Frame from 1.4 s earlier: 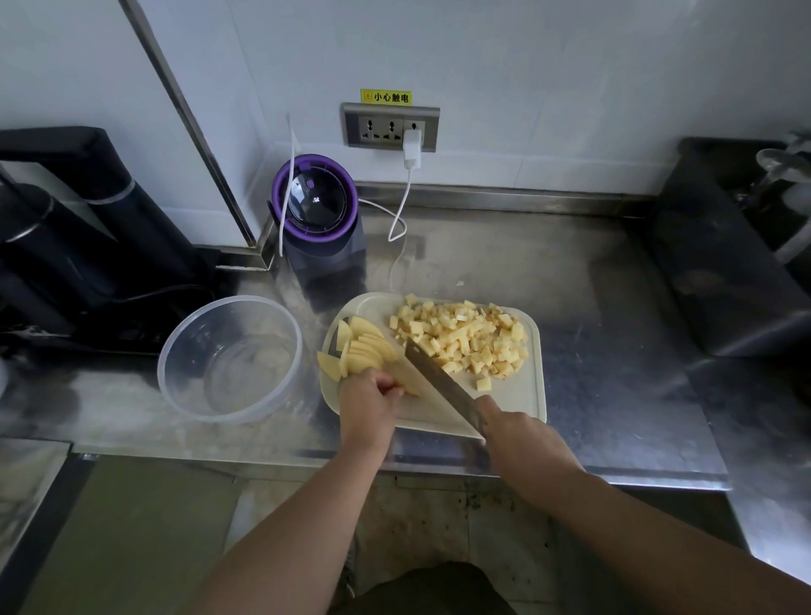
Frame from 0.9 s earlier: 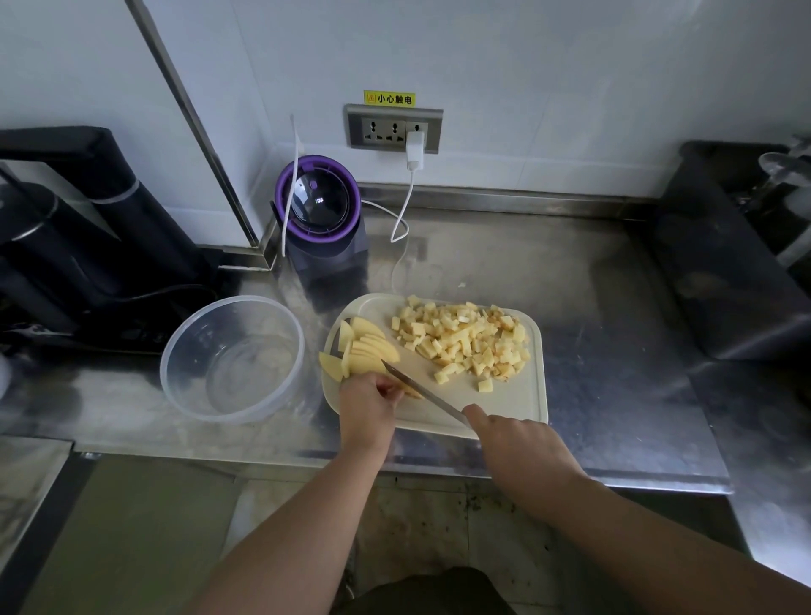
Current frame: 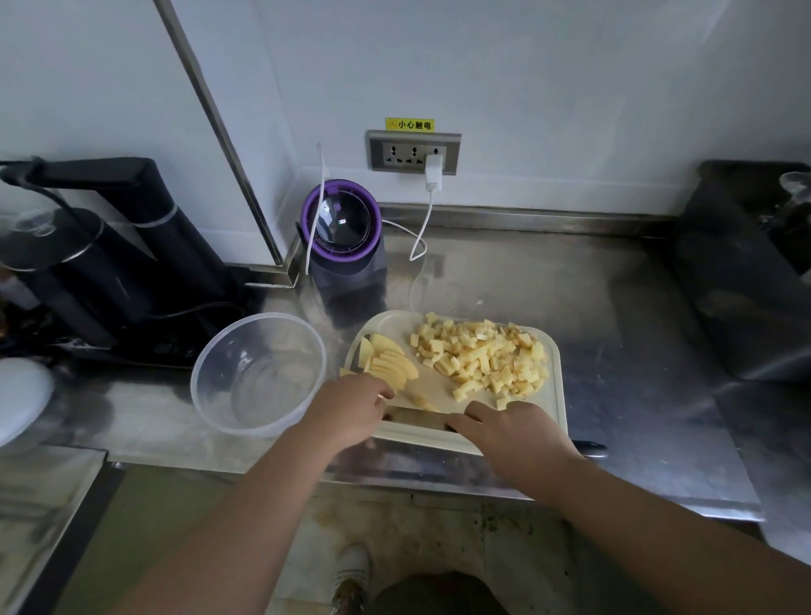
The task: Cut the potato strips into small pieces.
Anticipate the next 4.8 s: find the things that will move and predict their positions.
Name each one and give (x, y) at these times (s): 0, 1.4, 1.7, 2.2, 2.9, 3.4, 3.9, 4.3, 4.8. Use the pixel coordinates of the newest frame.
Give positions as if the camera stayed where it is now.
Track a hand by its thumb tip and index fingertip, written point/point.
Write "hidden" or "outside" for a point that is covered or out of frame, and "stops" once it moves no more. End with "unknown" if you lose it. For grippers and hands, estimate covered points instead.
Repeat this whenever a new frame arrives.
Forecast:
steel kitchen knife: (428, 420) (466, 407) (462, 409) (459, 407) (454, 410) (472, 416) (506, 441) (572, 417) (524, 428)
bunch of potato strips: (417, 401) (445, 415) (445, 417) (440, 412) (441, 412) (465, 410) (472, 408) (477, 407) (481, 413)
left hand: (379, 389)/(395, 386) (444, 417)/(444, 421) (442, 416)/(438, 419) (438, 417)/(436, 418) (435, 420)/(437, 414) (401, 388)/(408, 393) (486, 414)/(494, 410) (478, 411)/(476, 409) (480, 415)/(474, 411)
right hand: (491, 436)/(449, 405) (502, 458)/(489, 418) (494, 464)/(480, 418) (484, 462)/(475, 417) (478, 465)/(469, 425) (533, 464)/(499, 411) (567, 471)/(530, 432) (631, 488)/(597, 435) (567, 475)/(549, 443)

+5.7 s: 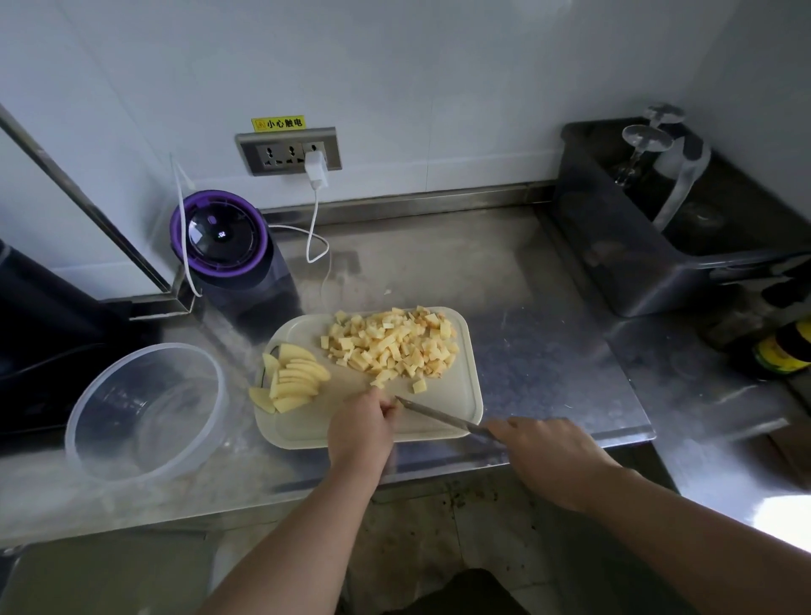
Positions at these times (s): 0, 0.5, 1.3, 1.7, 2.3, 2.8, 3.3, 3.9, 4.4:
steel kitchen knife: (447, 418) (462, 396) (459, 400) (446, 410) (433, 412) (445, 393) (412, 404) (376, 410) (368, 414)
bunch of potato strips: (390, 401) (408, 396) (405, 402) (402, 398) (397, 399) (408, 386) hidden hidden hidden
left hand: (397, 401)/(390, 398) (409, 401)/(413, 376) (409, 407)/(399, 392) (411, 402)/(397, 389) (403, 404)/(396, 397) (407, 381)/(401, 380) (360, 418)/(349, 396) (354, 406)/(350, 400) (358, 404)/(351, 401)
right hand: (503, 445)/(472, 415) (499, 420)/(495, 414) (495, 423)/(487, 417) (487, 440)/(473, 422) (473, 452)/(457, 423) (489, 438)/(476, 415) (447, 439)/(438, 415) (426, 453)/(403, 421) (417, 459)/(400, 429)

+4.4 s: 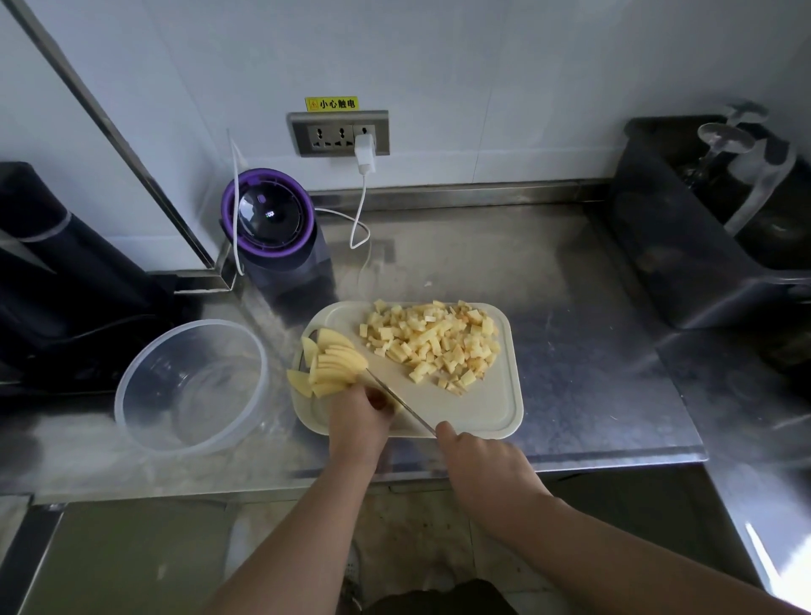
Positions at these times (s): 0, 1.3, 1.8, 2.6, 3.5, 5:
steel kitchen knife: (408, 408) (399, 410) (408, 395) (455, 425) (466, 389) (418, 416)
left hand: (395, 396)/(387, 393) (386, 402)/(381, 393) (337, 354)/(342, 344) (398, 402)/(397, 394) (385, 384)/(390, 371) (385, 401)/(386, 395)
right hand: (456, 459)/(439, 426) (437, 458)/(424, 419) (472, 442)/(443, 399) (557, 464)/(510, 424) (527, 440)/(494, 396) (453, 472)/(438, 433)

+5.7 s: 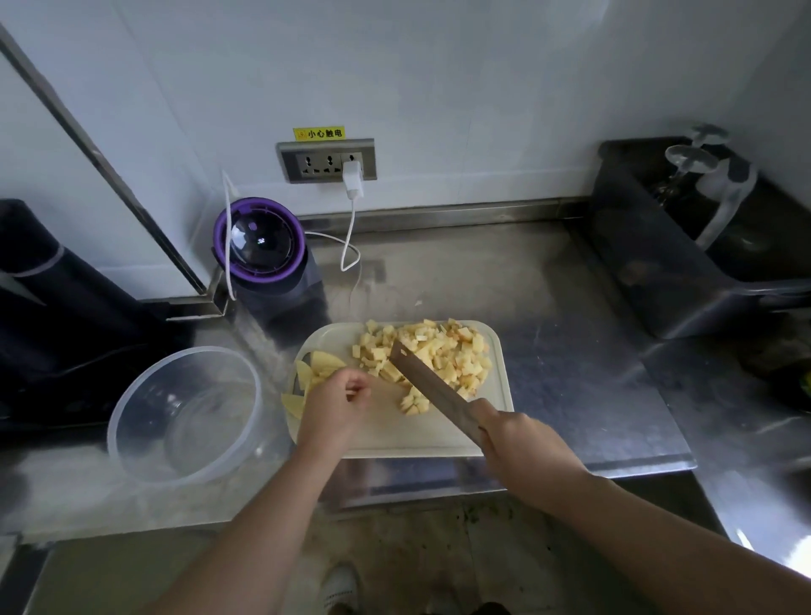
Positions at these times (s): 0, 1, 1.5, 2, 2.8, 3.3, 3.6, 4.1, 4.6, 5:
steel kitchen knife: (440, 393) (381, 359) (379, 356) (386, 362) (382, 356) (382, 357) (383, 356) (384, 356) (384, 355) (392, 361)
pointed potato slice: (293, 404) (300, 416) (320, 438) (329, 418) stops
thick potato slices: (304, 374) (304, 374) (304, 374) (304, 374) (304, 374) (304, 374) (304, 374) (303, 390) stops
left hand: (367, 385)/(368, 376) (283, 394)/(285, 392) (310, 438)/(289, 438) (324, 412)/(317, 387) (322, 422)/(325, 413) (322, 414)/(325, 418) (305, 406)/(309, 407) (293, 385)/(310, 360) (293, 387)/(294, 372) (298, 384)/(302, 365)
right hand: (476, 436)/(464, 401) (417, 383)/(409, 367) (416, 382)/(407, 363) (421, 387)/(412, 364) (419, 380)/(410, 363) (419, 380)/(409, 364) (420, 378)/(410, 362) (419, 379)/(411, 363) (422, 378)/(414, 364) (426, 383)/(417, 364)

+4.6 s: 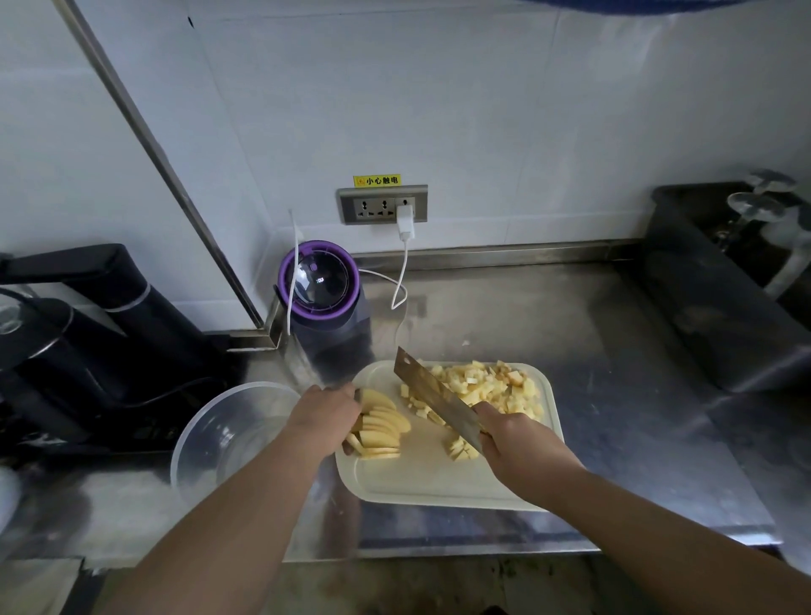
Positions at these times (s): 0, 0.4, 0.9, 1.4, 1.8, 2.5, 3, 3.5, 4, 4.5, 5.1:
steel kitchen knife: (441, 399) (448, 406) (444, 397) (472, 424) (481, 428) (478, 428) (467, 423) (468, 422) (473, 422) (477, 428) (479, 430)
pointed potato slice: (380, 455) (380, 455) (380, 455) (380, 455) (380, 455) (380, 455) (383, 459) (411, 459) hidden hidden hidden
thick potato slices: (354, 431) (354, 432) (353, 409) (423, 461) (422, 461) (413, 463) (412, 468) (412, 468) (417, 465) (417, 461) (438, 460)
left hand: (347, 425)/(347, 409) (350, 422)/(354, 402) (337, 406)/(335, 408) (421, 459)/(415, 456) (412, 451)/(408, 449) (407, 471)/(407, 480) (373, 450)/(373, 441) (404, 462)/(398, 455) (410, 436)/(405, 450) (404, 452)/(405, 436) (431, 454)/(439, 435)
right hand: (480, 425)/(470, 410) (484, 431)/(473, 410) (481, 423)/(471, 408) (507, 455)/(499, 435) (515, 458)/(505, 437) (513, 457)/(504, 440) (502, 451)/(491, 430) (503, 451)/(493, 429) (507, 449)/(497, 430) (510, 458)/(499, 435) (512, 460)/(500, 437)

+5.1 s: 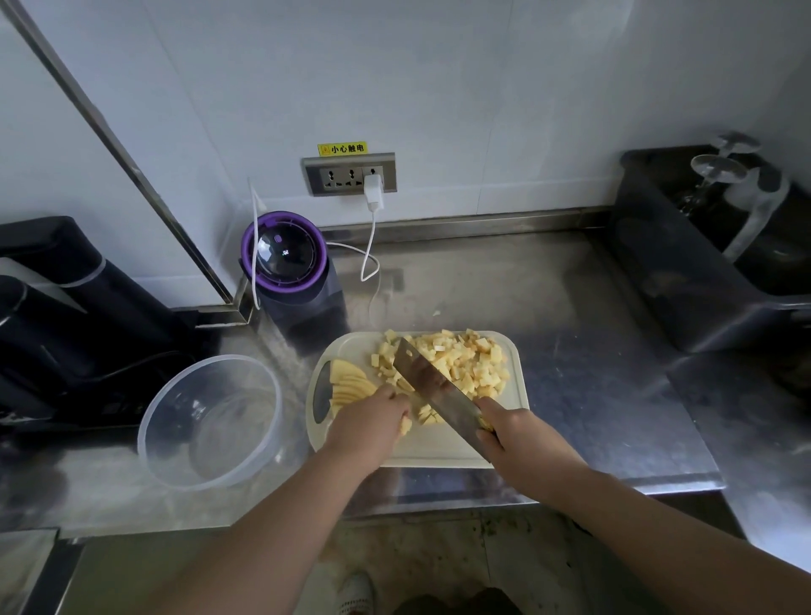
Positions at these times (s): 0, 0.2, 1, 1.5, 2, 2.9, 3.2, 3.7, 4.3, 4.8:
steel kitchen knife: (442, 394) (439, 405) (425, 424) (433, 425) (420, 424) (421, 425) (419, 428) (416, 433) (409, 430) (427, 409)
left hand: (398, 419)/(406, 402) (404, 450)/(406, 417) (393, 420)/(387, 409) (402, 430)/(395, 417) (403, 429)/(405, 421) (404, 428)/(399, 420) (402, 429)/(400, 422) (403, 432)/(401, 424) (401, 435)/(402, 428) (364, 405)/(371, 390)
right hand: (472, 421)/(463, 401) (473, 435)/(464, 410) (456, 473)/(446, 442) (465, 472)/(455, 440) (461, 475)/(444, 442) (452, 482)/(442, 446) (458, 488)/(440, 446) (454, 491)/(438, 451) (444, 489)/(430, 449) (477, 468)/(455, 418)

